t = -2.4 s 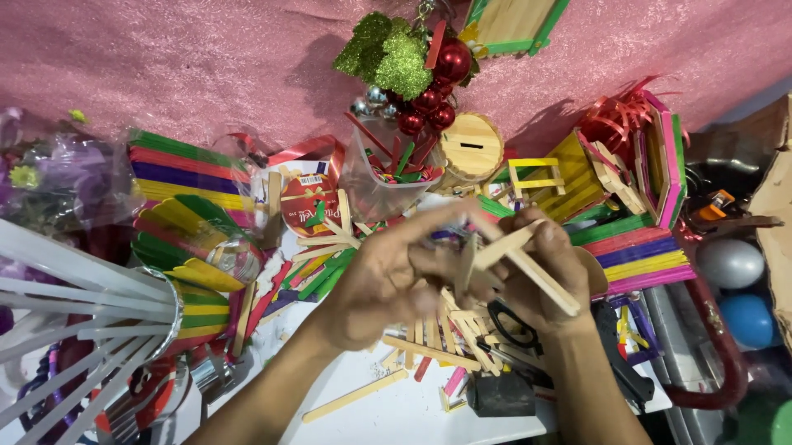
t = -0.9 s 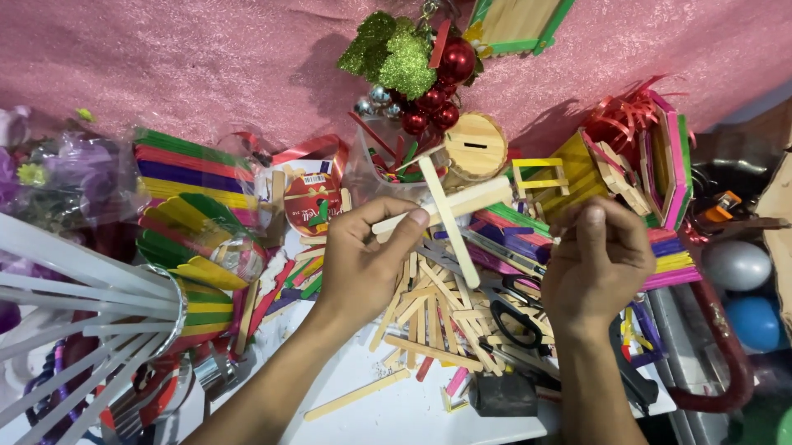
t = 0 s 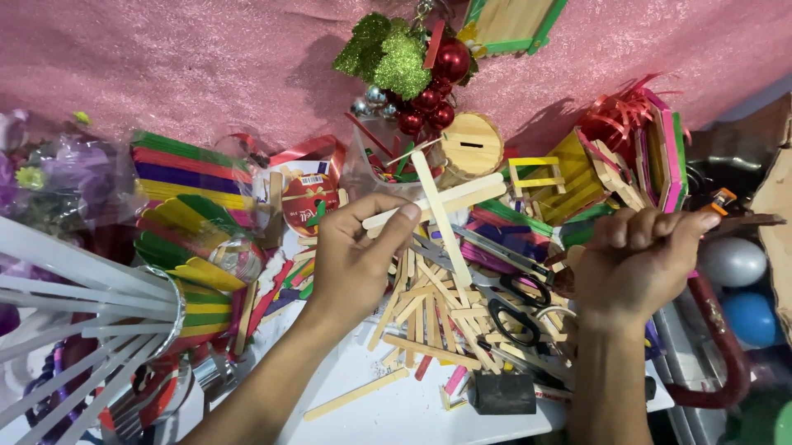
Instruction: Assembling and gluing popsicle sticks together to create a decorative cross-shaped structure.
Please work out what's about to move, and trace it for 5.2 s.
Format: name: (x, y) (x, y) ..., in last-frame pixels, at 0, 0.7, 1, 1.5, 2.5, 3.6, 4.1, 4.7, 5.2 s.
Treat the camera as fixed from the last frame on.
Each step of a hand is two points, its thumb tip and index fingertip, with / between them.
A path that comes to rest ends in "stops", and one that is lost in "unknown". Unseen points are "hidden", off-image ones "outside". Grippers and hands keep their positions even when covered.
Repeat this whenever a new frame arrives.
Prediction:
cross-shaped popsicle stick structure: (437, 206) (433, 202) (444, 204) (447, 218) (426, 229) (427, 228) (424, 225) (418, 223) (416, 223)
left hand: (413, 209)/(419, 220) (414, 209)/(422, 208) (425, 218)/(432, 214) (476, 272)/(472, 255) (473, 255)/(453, 288) (468, 256)/(456, 281) (462, 259)/(456, 277) (447, 253)/(444, 274) (448, 252)/(443, 276)
right hand: (716, 217)/(663, 241) (474, 287)/(483, 226) (468, 255)/(478, 233) (488, 244)/(489, 233) (481, 258)/(476, 241) (487, 266)/(480, 248) (486, 270)/(480, 252) (537, 240)/(516, 242) (528, 239)/(507, 242)

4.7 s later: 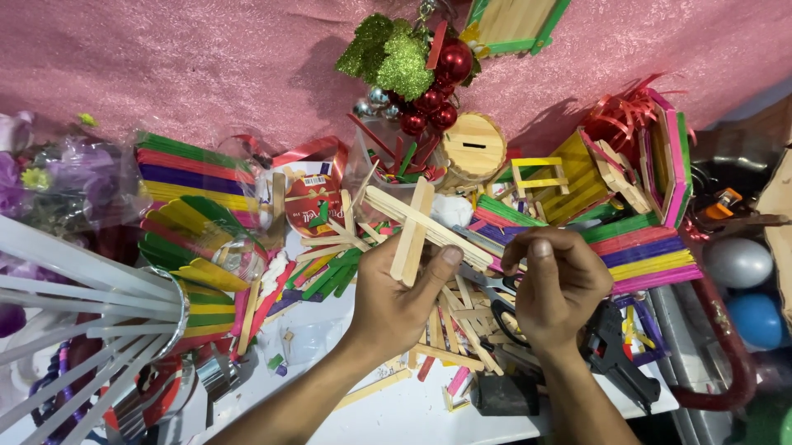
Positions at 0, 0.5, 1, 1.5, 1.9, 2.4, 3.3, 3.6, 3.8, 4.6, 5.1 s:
cross-shaped popsicle stick structure: (418, 222) (417, 223) (417, 223) (415, 222) (415, 222) (416, 223) (424, 228) (431, 243) (428, 250) (409, 222) (409, 217)
left hand: (448, 253)/(445, 273) (448, 252)/(444, 276) (451, 249)/(441, 277) (454, 251)/(446, 282) (455, 252)/(451, 278) (454, 253)/(450, 279) (459, 262)/(456, 277) (479, 261)/(470, 272) (472, 262)/(468, 250) (447, 247)/(440, 276) (447, 250)/(444, 249)
right hand: (539, 240)/(517, 242) (529, 239)/(508, 242) (528, 240)/(506, 242) (511, 258)/(503, 243) (491, 270)/(495, 246) (493, 270)/(496, 246) (483, 264)/(479, 249) (487, 256)/(474, 253) (478, 254)/(469, 242) (508, 253)/(493, 234) (481, 270)/(485, 245)

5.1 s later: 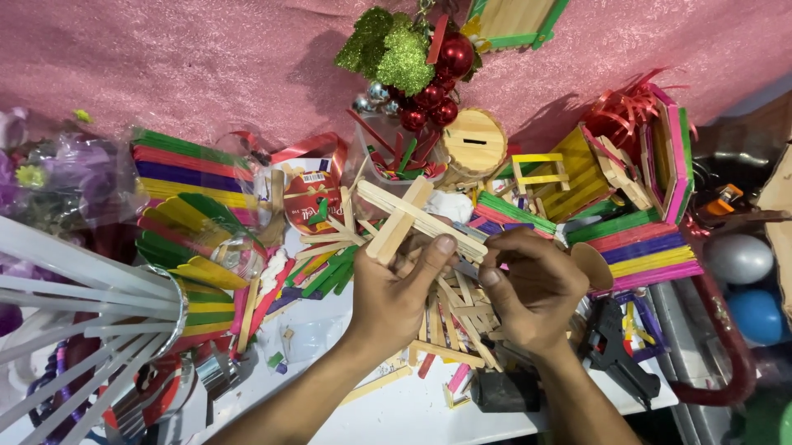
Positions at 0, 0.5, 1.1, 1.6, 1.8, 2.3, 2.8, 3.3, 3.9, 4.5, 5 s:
cross-shaped popsicle stick structure: (410, 214) (410, 223) (411, 229) (415, 223) (415, 223) (411, 218) (420, 220) (412, 213) (455, 193) (412, 208) (404, 175)
left hand: (448, 247)/(445, 247) (468, 254)/(449, 270) (469, 257)/(454, 272) (464, 253)/(466, 263) (467, 254)/(466, 265) (459, 252)/(451, 272) (461, 257)/(451, 286) (457, 248)/(451, 272) (473, 258)/(499, 229) (446, 244)/(473, 226) (437, 240)/(450, 216)
right hand: (482, 267)/(486, 242) (477, 259)/(485, 240) (472, 265)/(484, 238) (476, 260)/(486, 240) (475, 262)/(485, 242) (486, 265)/(480, 246) (488, 259)/(476, 256) (478, 267)/(483, 239) (493, 244)/(510, 240) (552, 240)/(534, 237) (558, 249)/(547, 254)

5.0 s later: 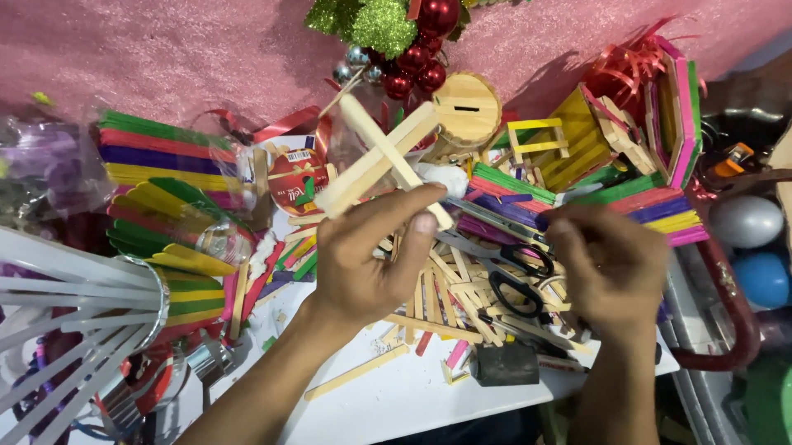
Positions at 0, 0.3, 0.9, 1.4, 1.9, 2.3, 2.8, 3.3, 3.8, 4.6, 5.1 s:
cross-shaped popsicle stick structure: (386, 151) (387, 152) (368, 157) (359, 159) (387, 167) (372, 179) (388, 199) (383, 208) (389, 207) (368, 221) (366, 222)
single plain popsicle stick: hidden hidden (390, 302) (393, 294) (432, 253) (428, 259) (431, 264) (436, 262) (441, 265) (455, 268) (452, 266)
left hand: (424, 219)/(437, 193) (413, 214)/(428, 207) (381, 218)/(391, 220) (373, 219)/(389, 217) (382, 231)/(368, 230) (406, 229)/(409, 207) (430, 243)/(435, 219) (428, 249)/(430, 236) (424, 247)/(421, 248) (418, 249)/(418, 230) (415, 252)/(415, 232)
right hand: (555, 223)/(544, 229) (502, 259)/(487, 247) (411, 268)/(398, 265) (426, 269)/(413, 262) (498, 203)/(502, 198) (480, 217)/(481, 204) (461, 221)/(465, 193) (459, 221)/(465, 201) (460, 221)/(457, 210) (458, 227)/(447, 222) (458, 226)/(447, 218)

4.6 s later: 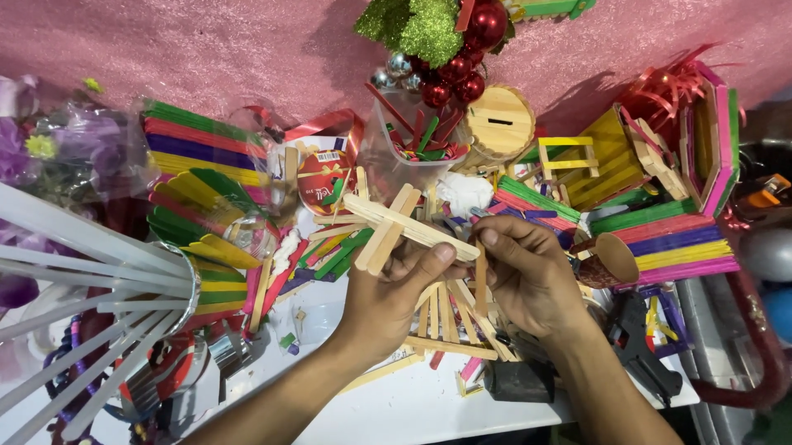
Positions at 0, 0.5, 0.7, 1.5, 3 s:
right hand: (487, 235)/(475, 230) (486, 234)/(475, 226) (486, 234)/(477, 223) (487, 250)/(489, 217) (481, 257)/(482, 218)

